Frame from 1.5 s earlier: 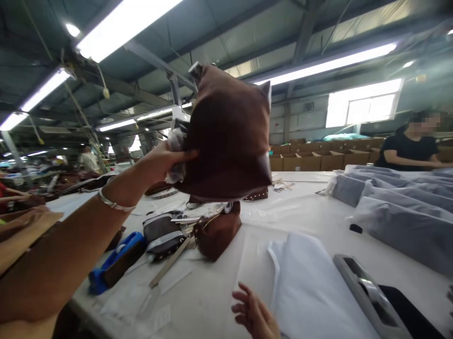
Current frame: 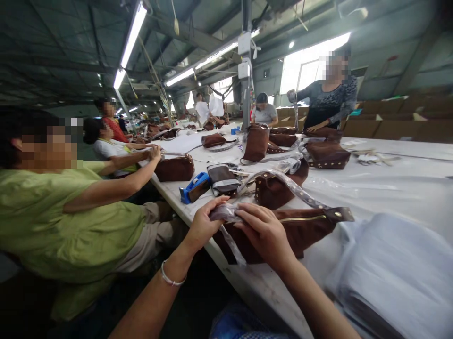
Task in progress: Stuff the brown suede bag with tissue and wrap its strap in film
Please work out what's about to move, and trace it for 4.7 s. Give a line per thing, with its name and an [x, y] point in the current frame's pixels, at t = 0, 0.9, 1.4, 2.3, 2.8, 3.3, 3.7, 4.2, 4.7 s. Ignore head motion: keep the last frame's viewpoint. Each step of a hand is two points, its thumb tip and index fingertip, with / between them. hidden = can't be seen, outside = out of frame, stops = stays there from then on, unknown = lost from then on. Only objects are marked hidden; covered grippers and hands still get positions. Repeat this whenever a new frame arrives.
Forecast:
brown suede bag: [287, 235] [269, 241] [269, 243] [281, 248] [308, 279] [283, 265] [293, 246] [289, 257] [275, 261]
studded strap in film sleeve: [301, 191] [301, 191] [301, 191] [356, 176] [413, 233] [314, 212] [374, 263] [354, 227] [334, 226]
left hand: [227, 217]/[228, 198] [218, 231]/[219, 214] [225, 235]/[216, 207] [357, 161]/[353, 169] [384, 254]/[381, 259] [301, 180]/[315, 190] [350, 280]/[336, 286] [345, 181]/[358, 186] [331, 160]/[334, 162]
right hand: [239, 224]/[235, 210] [255, 224]/[252, 219] [352, 210]/[344, 206] [389, 213]/[346, 197] [399, 203]/[384, 193] [299, 252]/[291, 255] [396, 227]/[347, 213] [320, 236]/[307, 253] [307, 240]/[292, 232]

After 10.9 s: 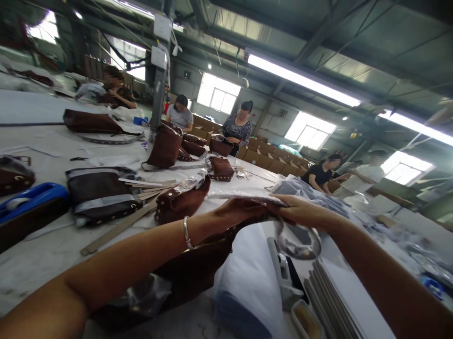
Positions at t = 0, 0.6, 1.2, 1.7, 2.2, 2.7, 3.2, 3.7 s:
brown suede bag: [180, 275] [181, 282] [184, 285] [186, 287] [191, 281] [196, 280] [200, 275] [203, 280]
studded strap in film sleeve: [290, 231] [278, 202] [281, 201] [278, 200] [280, 207] [284, 226] [265, 241] [253, 255]
left hand: [273, 208]/[270, 212] [258, 231]/[257, 241] [260, 219]/[254, 229] [254, 234]/[255, 234] [253, 231]/[254, 228] [247, 229]/[255, 227] [241, 230]/[256, 224] [244, 232]/[254, 227]
right hand: [265, 208]/[262, 211] [278, 198]/[271, 200] [281, 195]/[275, 197] [279, 194]/[274, 196] [272, 196]/[271, 200] [265, 200]/[266, 204] [256, 209]/[256, 217] [245, 214]/[247, 226]

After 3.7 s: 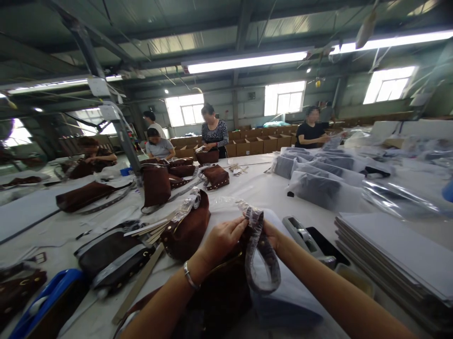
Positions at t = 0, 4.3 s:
studded strap in film sleeve: [260, 250] [292, 174]
left hand: [241, 232]/[249, 222] [243, 220]/[252, 221]
right hand: [239, 213]/[246, 223] [309, 30]/[289, 55]

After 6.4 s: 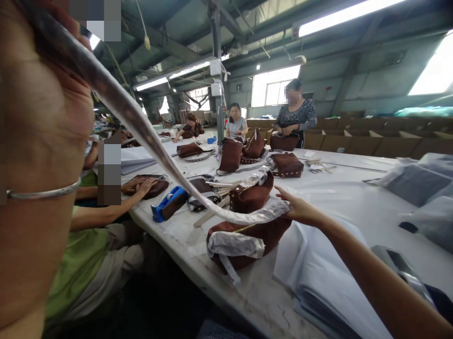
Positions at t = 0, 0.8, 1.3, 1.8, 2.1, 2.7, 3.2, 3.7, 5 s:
studded strap in film sleeve: [159, 155] outside [216, 324] [238, 292] [238, 304] [253, 307] [248, 289] [244, 287] [253, 293]
right hand: [281, 213]/[273, 188] outside [237, 297]/[223, 295] [241, 286]/[237, 304] [244, 289]/[244, 301] [251, 298]/[234, 304] [244, 301]/[230, 293] [240, 306]/[237, 289] [238, 315]/[238, 301]

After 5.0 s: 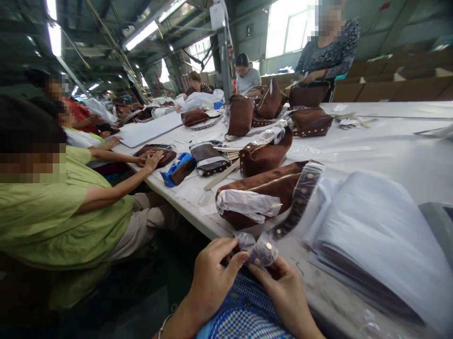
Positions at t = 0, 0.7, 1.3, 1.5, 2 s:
studded strap in film sleeve: [265, 247] [265, 257] [286, 261] [299, 271] [313, 297]
left hand: [247, 254]/[246, 250] [245, 263]/[235, 275] [261, 262]/[262, 256] [282, 287]/[280, 274] [280, 316]/[287, 318]
right hand: [249, 264]/[249, 253] [250, 280]/[243, 270] [266, 281]/[262, 273] [280, 296]/[269, 284] [290, 334]/[277, 313]

